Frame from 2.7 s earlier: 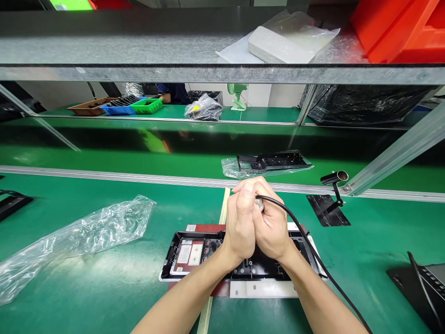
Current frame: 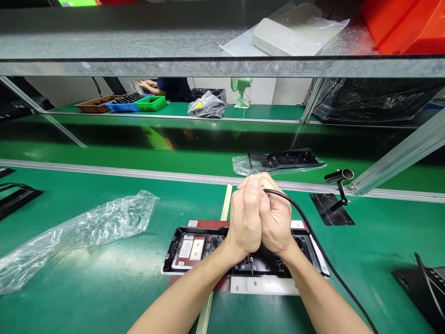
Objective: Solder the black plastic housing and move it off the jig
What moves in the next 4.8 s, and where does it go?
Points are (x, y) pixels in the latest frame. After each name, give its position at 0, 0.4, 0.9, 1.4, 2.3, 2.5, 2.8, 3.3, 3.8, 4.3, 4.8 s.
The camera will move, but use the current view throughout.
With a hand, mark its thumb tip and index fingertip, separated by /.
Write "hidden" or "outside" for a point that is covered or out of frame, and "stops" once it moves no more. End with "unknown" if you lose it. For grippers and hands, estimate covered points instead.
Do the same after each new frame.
left hand: (255, 177)/(268, 205) (255, 180)/(269, 206) (260, 182)/(272, 208) (256, 182)/(271, 211) (254, 188)/(265, 211) (253, 187)/(265, 212) (255, 188)/(266, 215) (257, 187)/(271, 215) (256, 187)/(267, 219) stops

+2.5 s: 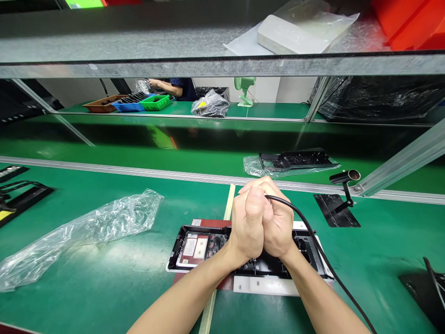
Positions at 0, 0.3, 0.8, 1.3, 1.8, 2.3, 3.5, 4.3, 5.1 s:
left hand: (257, 189)/(268, 213) (258, 190)/(270, 217) (261, 189)/(274, 217) (260, 189)/(271, 221) (259, 188)/(268, 220) (261, 187)/(271, 219) (260, 189)/(272, 215) (262, 187)/(269, 223) (262, 186)/(269, 220)

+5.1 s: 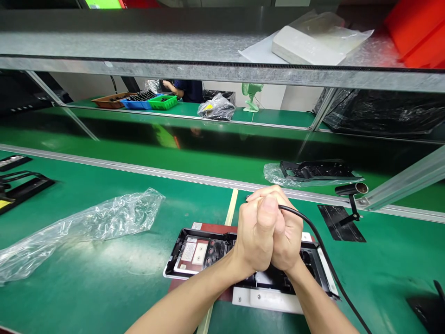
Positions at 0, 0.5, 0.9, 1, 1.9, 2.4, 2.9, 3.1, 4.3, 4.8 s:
yellow-handled soldering iron: (277, 215) (277, 215) (277, 215) (277, 215) (279, 216) (268, 229) (267, 236) (270, 237) (265, 236) (264, 236)
left hand: (272, 195)/(276, 230) (274, 196)/(276, 234) (272, 195)/(274, 234) (273, 195)/(275, 234) (276, 195)/(280, 227) (243, 201)/(250, 216) (242, 258)/(241, 254) (244, 261)/(243, 259) (233, 264)/(243, 266) (235, 262)/(243, 262)
right hand: (270, 206)/(251, 217) (272, 207)/(252, 217) (271, 207)/(251, 217) (271, 207)/(252, 217) (272, 205)/(253, 208) (282, 204)/(269, 224) (290, 205)/(287, 230) (296, 213)/(288, 233) (293, 215)/(288, 238) (295, 213)/(285, 238)

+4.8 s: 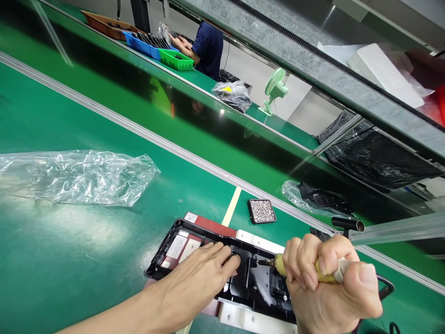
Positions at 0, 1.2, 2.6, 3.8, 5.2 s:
right hand: (363, 258)/(327, 276) (350, 252)/(323, 273) (352, 245)/(321, 268) (351, 247)/(323, 267) (355, 254)/(328, 271)

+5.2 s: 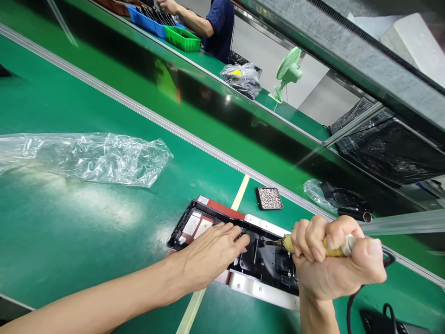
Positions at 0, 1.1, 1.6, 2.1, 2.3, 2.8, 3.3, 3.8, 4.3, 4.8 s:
right hand: (365, 237)/(335, 252) (362, 234)/(332, 249) (359, 230)/(331, 247) (357, 230)/(331, 247) (358, 228)/(331, 247) (361, 230)/(330, 246) (355, 225)/(328, 243) (355, 224)/(331, 244) (366, 235)/(334, 252) (352, 231)/(335, 253)

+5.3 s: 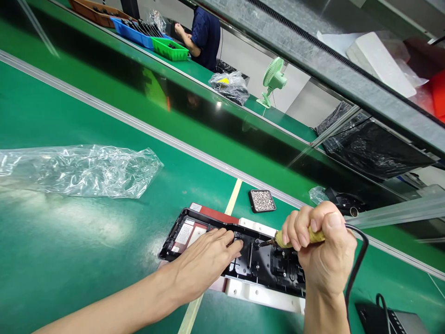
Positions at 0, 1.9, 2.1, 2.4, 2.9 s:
yellow-handled soldering iron: (296, 237) (385, 221) (380, 222) stops
left hand: (233, 251)/(237, 250) (225, 252)/(234, 245) (227, 254)/(236, 245) (228, 252)/(234, 244) (224, 255)/(226, 255)
right hand: (326, 212)/(318, 234) (409, 223)/(390, 219) (371, 233)/(359, 236) (289, 262)/(292, 260) (291, 263)/(291, 256)

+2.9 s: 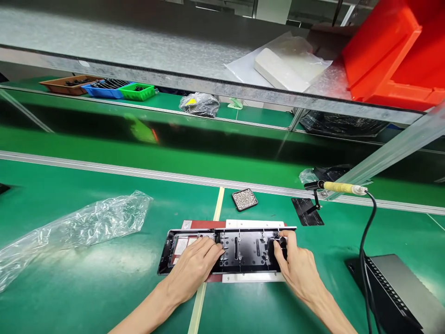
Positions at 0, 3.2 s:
black plastic housing: (228, 251) (247, 157)
left hand: (220, 253)/(221, 253) (224, 177)/(224, 174)
right hand: (277, 243)/(279, 238) (258, 171)/(264, 176)

